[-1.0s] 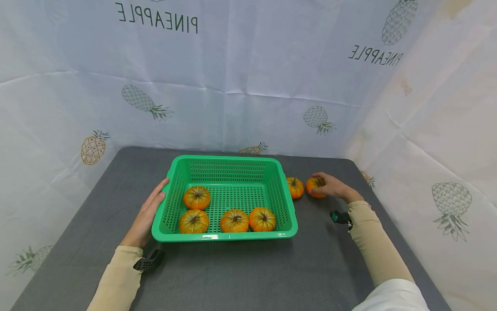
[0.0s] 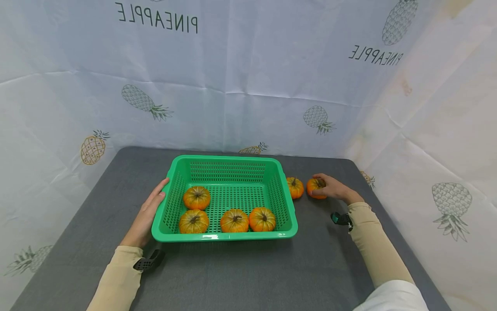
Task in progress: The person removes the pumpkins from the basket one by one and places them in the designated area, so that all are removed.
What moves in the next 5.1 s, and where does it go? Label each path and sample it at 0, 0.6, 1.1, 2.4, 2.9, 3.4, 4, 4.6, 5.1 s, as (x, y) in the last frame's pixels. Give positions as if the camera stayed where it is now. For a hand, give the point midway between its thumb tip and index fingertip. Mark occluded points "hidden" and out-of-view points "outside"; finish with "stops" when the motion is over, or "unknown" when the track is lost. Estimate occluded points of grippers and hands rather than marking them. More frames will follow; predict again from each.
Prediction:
right hand: (313, 185) (313, 185) (315, 181) (297, 163) (276, 157) (252, 154) (234, 157) (210, 161) (199, 168)

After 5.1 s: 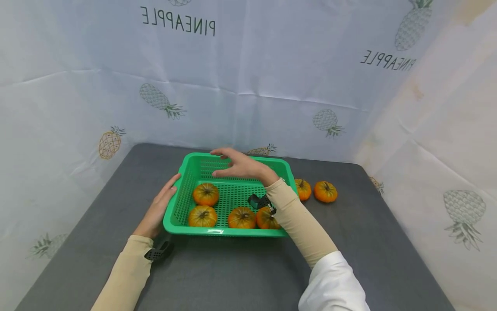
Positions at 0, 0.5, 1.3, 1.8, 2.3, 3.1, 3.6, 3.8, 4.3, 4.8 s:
right hand: (210, 165) (204, 172) (201, 181) (200, 188) (201, 192) (202, 197) stops

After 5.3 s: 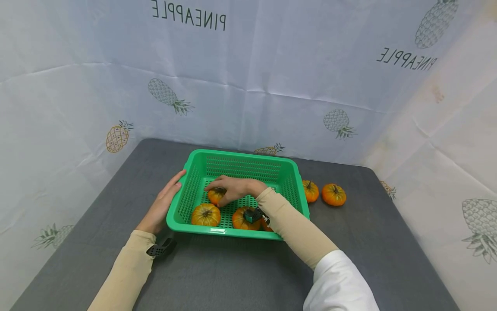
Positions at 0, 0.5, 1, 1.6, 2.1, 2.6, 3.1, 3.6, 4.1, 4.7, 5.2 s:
small orange pumpkin: (219, 195) (219, 195) (221, 195) (231, 189) (244, 177) (255, 172) (265, 168) (276, 164) (288, 162) (301, 159) (313, 158)
right hand: (209, 199) (210, 200) (212, 200) (223, 194) (234, 181) (246, 176) (257, 171) (268, 166) (279, 163) (294, 160) (305, 159)

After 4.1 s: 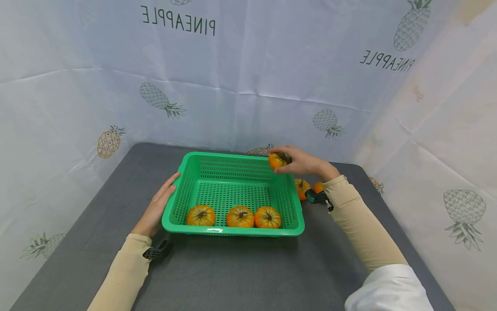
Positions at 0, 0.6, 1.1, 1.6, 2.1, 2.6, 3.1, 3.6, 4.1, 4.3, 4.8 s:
small orange pumpkin: (280, 161) (292, 157) (303, 156) (313, 156) (322, 158) (331, 159) (337, 164) (343, 169) (346, 172) (348, 174) (350, 178)
right hand: (271, 162) (286, 158) (296, 157) (306, 157) (316, 157) (325, 158) (331, 162) (337, 166) (341, 168) (343, 170) (345, 173)

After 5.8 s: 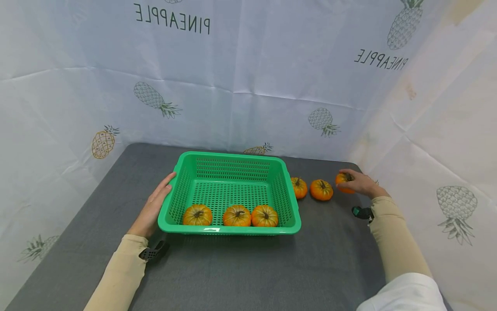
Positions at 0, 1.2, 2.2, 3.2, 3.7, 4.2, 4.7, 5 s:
small orange pumpkin: (346, 183) (347, 190) (346, 191) stops
right hand: (341, 179) (341, 186) (341, 188) (346, 181) (342, 167) (338, 159) (325, 156) (315, 157)

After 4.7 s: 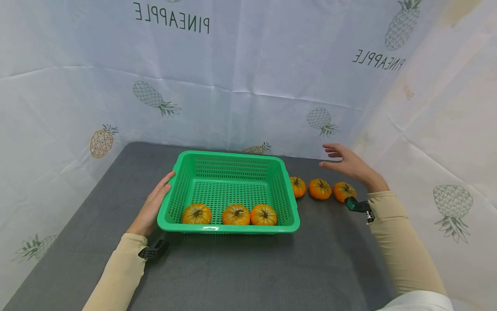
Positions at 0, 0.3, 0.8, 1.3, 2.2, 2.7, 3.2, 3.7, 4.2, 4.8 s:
right hand: (323, 155) (314, 156) (300, 159) (285, 166) (261, 187) (258, 198) (256, 207) (256, 213) (256, 214) (255, 217)

